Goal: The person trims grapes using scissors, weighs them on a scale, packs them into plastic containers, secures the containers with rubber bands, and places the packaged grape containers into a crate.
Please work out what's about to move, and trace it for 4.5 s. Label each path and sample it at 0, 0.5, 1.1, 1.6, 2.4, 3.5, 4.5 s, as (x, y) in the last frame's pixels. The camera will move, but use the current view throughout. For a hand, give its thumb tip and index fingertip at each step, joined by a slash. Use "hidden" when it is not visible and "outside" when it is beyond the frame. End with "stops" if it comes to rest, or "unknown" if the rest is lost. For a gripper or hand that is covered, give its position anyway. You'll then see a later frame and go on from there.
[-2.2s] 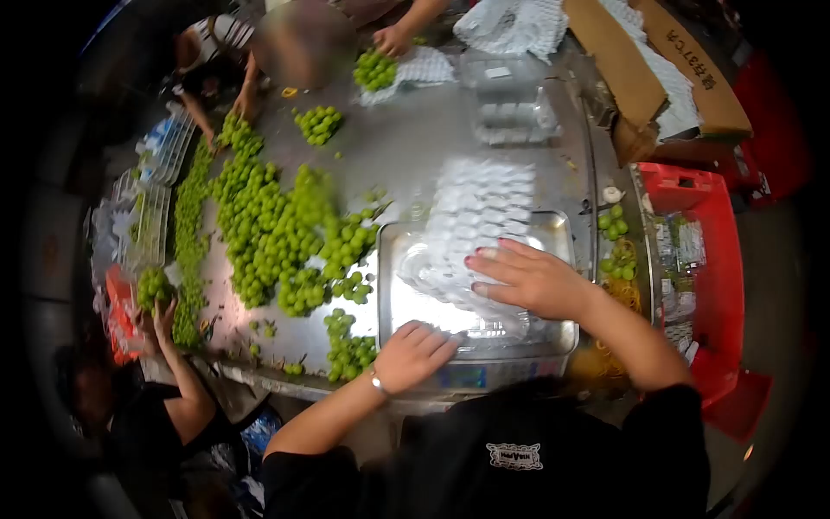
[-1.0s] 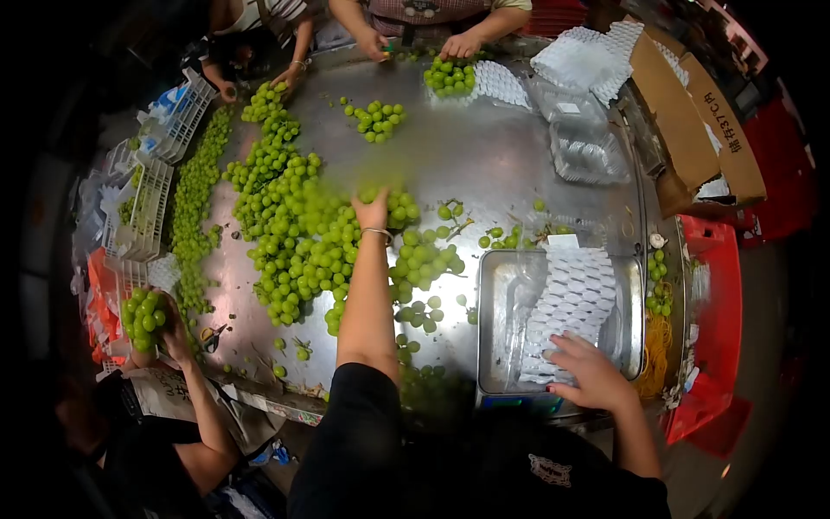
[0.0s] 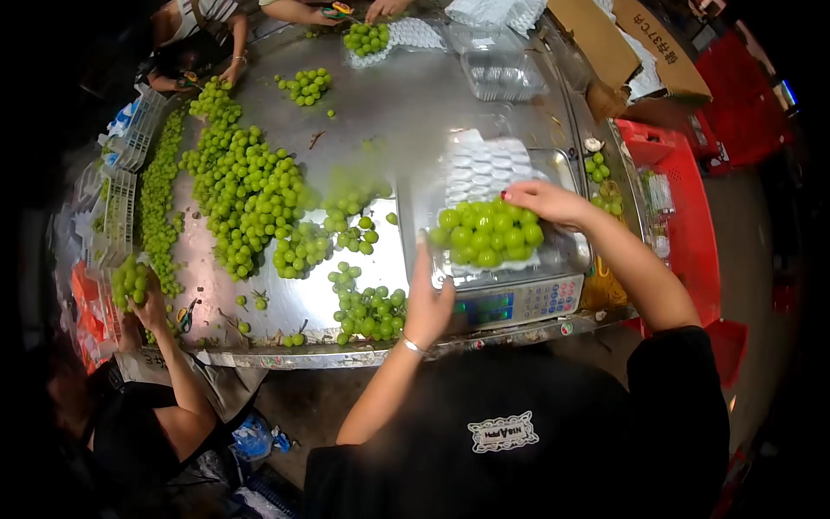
clear plastic clamshell container: (493, 227) (493, 227) (493, 227) (488, 213) (497, 240) (549, 265) (691, 236)
bunch of green grapes: (489, 232) (495, 225) (495, 225) (495, 225) (494, 239) hidden (688, 236)
white foam net sheet: (488, 182) (488, 182) (488, 182) (488, 170) (510, 232) hidden (695, 232)
left hand: (447, 280)/(423, 235) (302, 302)/(297, 280) (296, 311)/(306, 287) (386, 274)/(400, 254) (446, 286)/(444, 280) (578, 236)/(568, 215) (502, 136)/(500, 131)
right hand: (512, 212)/(507, 211) (634, 207)/(611, 202) (522, 205)/(521, 162) (541, 105)/(523, 120) (558, 263)/(558, 271) (610, 225)/(610, 227) (698, 247)/(698, 246)

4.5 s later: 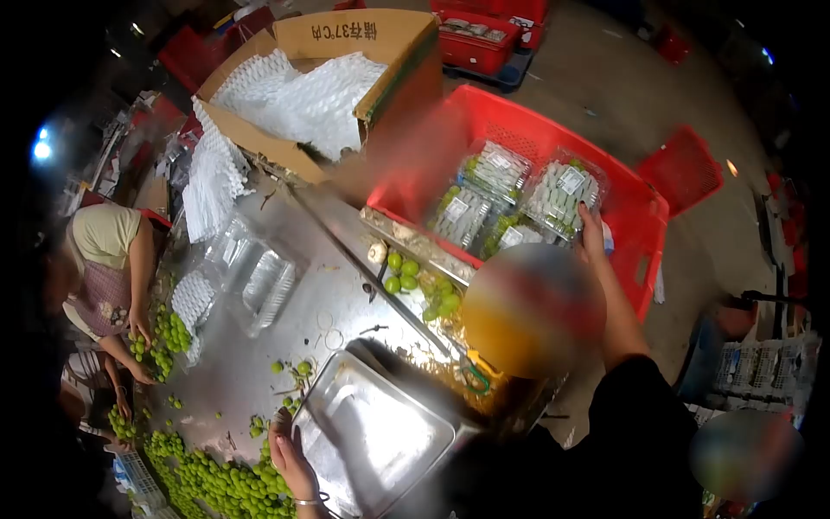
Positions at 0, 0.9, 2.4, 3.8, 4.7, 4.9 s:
clear plastic clamshell container: (564, 195) (543, 204) stops
clear plastic clamshell container: (192, 311) (192, 311) (228, 416) (339, 454) stops
bunch of green grapes: (172, 332) (172, 332) (219, 421) (338, 477) stops
white foam net sheet: (193, 296) (193, 296) (216, 383) (291, 429) stops
yellow and green scissors: (475, 368) hidden hidden (480, 393) outside outside
clear plastic clamshell container: (255, 275) (254, 274) (245, 304) stops
left hand: (279, 436)/(279, 414) (269, 332)/(270, 318) (237, 468)/(235, 470) outside/(316, 516) (326, 514)/(311, 511) (326, 507)/(311, 504)
right hand: (580, 206)/(581, 195) (324, 141)/(325, 135) (240, 416)/(246, 408) (485, 390)/(477, 363) outside outside

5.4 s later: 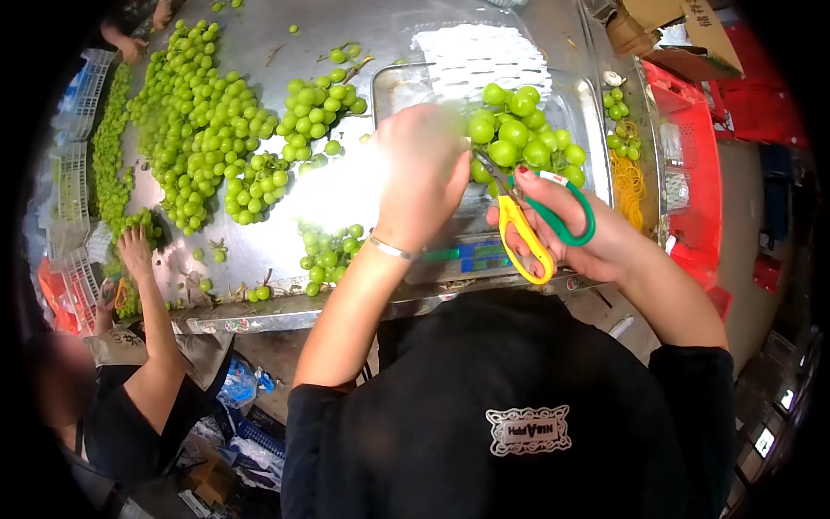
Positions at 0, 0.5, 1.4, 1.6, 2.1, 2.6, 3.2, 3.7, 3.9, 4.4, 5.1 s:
clear plastic clamshell container: (499, 130) (499, 130) (499, 130) (499, 130) (495, 110) (503, 140) (519, 144) (466, 188) (512, 200) (654, 207) (654, 207)
bunch of green grapes: (512, 139) (510, 143) (510, 143) (510, 143) (510, 143) (522, 144) (534, 148) (473, 190) (520, 200) (663, 209) (663, 209)
white foam net sheet: (482, 65) (482, 65) (482, 65) (482, 65) (492, 32) (526, 126) (543, 136) (487, 181) (534, 190) (698, 200) (698, 200)
yellow and green scissors: (529, 214) (546, 237) (628, 209) (630, 202) (639, 202) (647, 202) stops
yellow rubber band: hidden hidden hidden hidden hidden hidden hidden hidden hidden (624, 170) (632, 136)
left hand: (462, 157)/(457, 150) (432, 152)/(423, 149) outside/(680, 512) (603, 420)/(624, 396) (468, 53)/(466, 43) (417, 202)/(427, 212) (447, 200)/(446, 203) (393, 118)/(399, 117) (442, 118)/(448, 120) (592, 179)/(589, 147) (590, 90)/(601, 98)
right hand: (526, 167)/(502, 220) (530, 226)/(515, 241) (628, 186)/(634, 180) (623, 195)/(627, 182) outside/(523, 4) (576, 187)/(579, 162) (583, 193)/(578, 203) (620, 177)/(620, 168) (611, 156)/(612, 150) (625, 168)/(628, 168) (660, 135)/(659, 133)

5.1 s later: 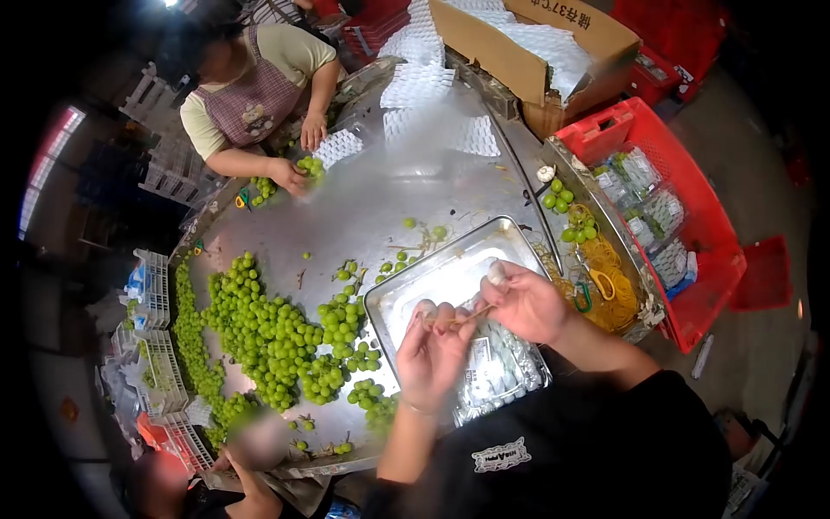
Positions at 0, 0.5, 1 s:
clear plastic clamshell container: (493, 363) (493, 363) (616, 275)
bunch of green grapes: (493, 366) (493, 366) (614, 276)
white foam net sheet: (495, 359) (495, 359) (638, 268)
left hand: (424, 315)/(433, 314) (421, 337)/(417, 347) (488, 367)/(487, 300)
right hand: (513, 282)/(508, 284) (512, 309)/(520, 303) (626, 289)/(603, 270)

